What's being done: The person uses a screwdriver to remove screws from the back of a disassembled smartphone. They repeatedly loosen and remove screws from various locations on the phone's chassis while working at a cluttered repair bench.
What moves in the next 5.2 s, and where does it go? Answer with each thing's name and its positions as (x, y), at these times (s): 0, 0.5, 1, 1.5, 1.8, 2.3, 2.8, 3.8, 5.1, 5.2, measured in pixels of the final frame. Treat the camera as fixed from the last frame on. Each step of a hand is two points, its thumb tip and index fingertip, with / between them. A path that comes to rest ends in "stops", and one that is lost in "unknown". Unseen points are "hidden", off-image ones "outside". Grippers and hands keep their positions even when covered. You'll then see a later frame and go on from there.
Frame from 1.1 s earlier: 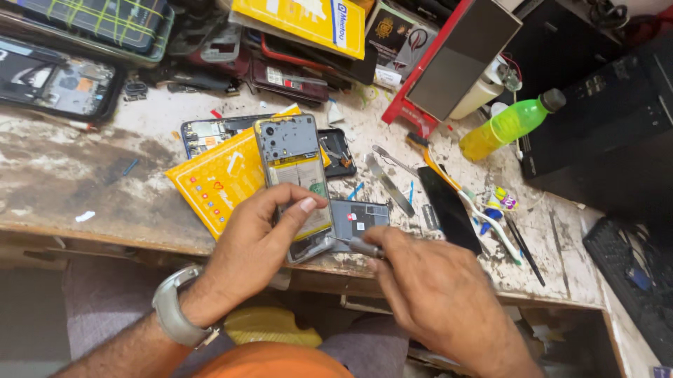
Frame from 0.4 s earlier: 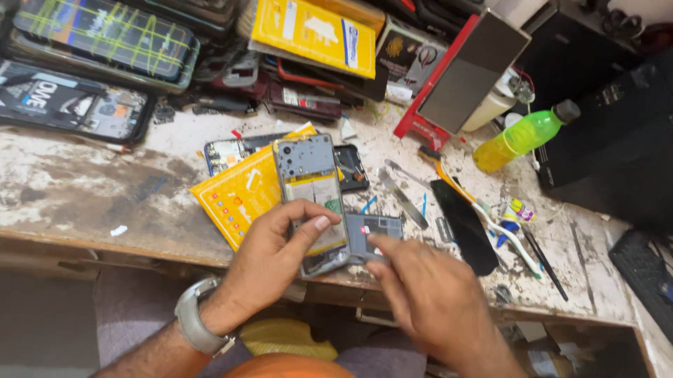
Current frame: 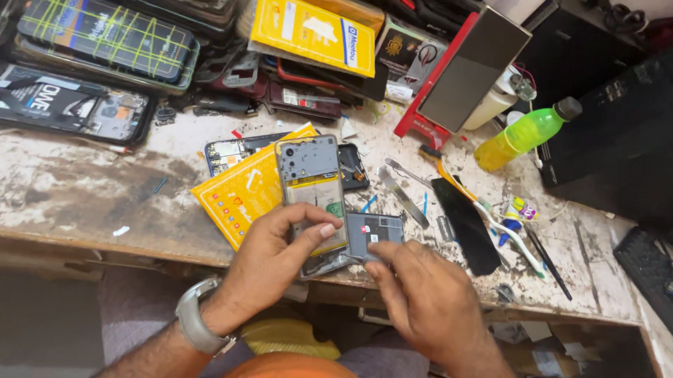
opened smartphone with exposed battery: (313, 204) (310, 208) (313, 208) (313, 210) (313, 209) (321, 220) (321, 221) (319, 215) (314, 219) (315, 222)
small silver screwdriver: (372, 259) (381, 245) (369, 240) (370, 241) (370, 239) (374, 186) (357, 184) (357, 161) (495, 208) (482, 225)
left hand: (325, 231)/(334, 228) (326, 229)/(334, 227) (327, 231)/(335, 229) (327, 230)/(334, 229) (326, 229)/(334, 226) (330, 242)/(342, 219) stops
right hand: (372, 278)/(370, 249) (387, 262)/(395, 251) (375, 254)/(380, 245) (372, 256)/(379, 246) (376, 254)/(381, 244) (382, 200)/(387, 191) (364, 199)/(367, 188) (359, 178)/(378, 164) (477, 199)/(486, 195) (471, 218)/(482, 219)

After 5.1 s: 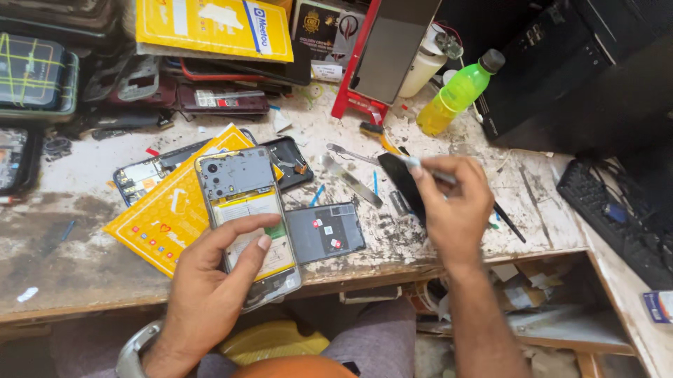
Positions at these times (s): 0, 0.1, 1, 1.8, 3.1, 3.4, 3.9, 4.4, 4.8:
small silver screwdriver: (429, 171) (424, 190) hidden (376, 199) stops
SIM card tray: (342, 210) (342, 210) (342, 210) (279, 229) (282, 235) (279, 235) (282, 228) (276, 221) (275, 222)
red and white SIM card: (335, 244) (335, 244) (335, 244) (336, 238) (304, 238) (300, 242) (299, 238) (292, 233) (292, 232)
left hand: (264, 245)/(273, 223) (266, 247)/(275, 225) (264, 240)/(273, 220) (269, 238)/(268, 240) stops
right hand: (412, 166)/(420, 161) (413, 185)/(424, 184) (349, 208)/(356, 200) (340, 236)/(338, 224) (307, 239)/(302, 228) (299, 245)/(299, 229) (299, 238)/(294, 224) (329, 217)/(328, 207) (315, 223)/(323, 216)

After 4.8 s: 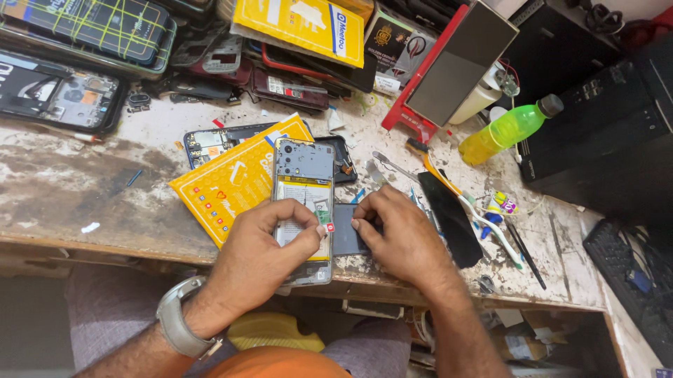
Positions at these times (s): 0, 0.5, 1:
red and white SIM card: (354, 222) (355, 216) (333, 218)
right hand: (354, 224)/(363, 219) (361, 222)/(360, 208) (333, 230)/(332, 208)

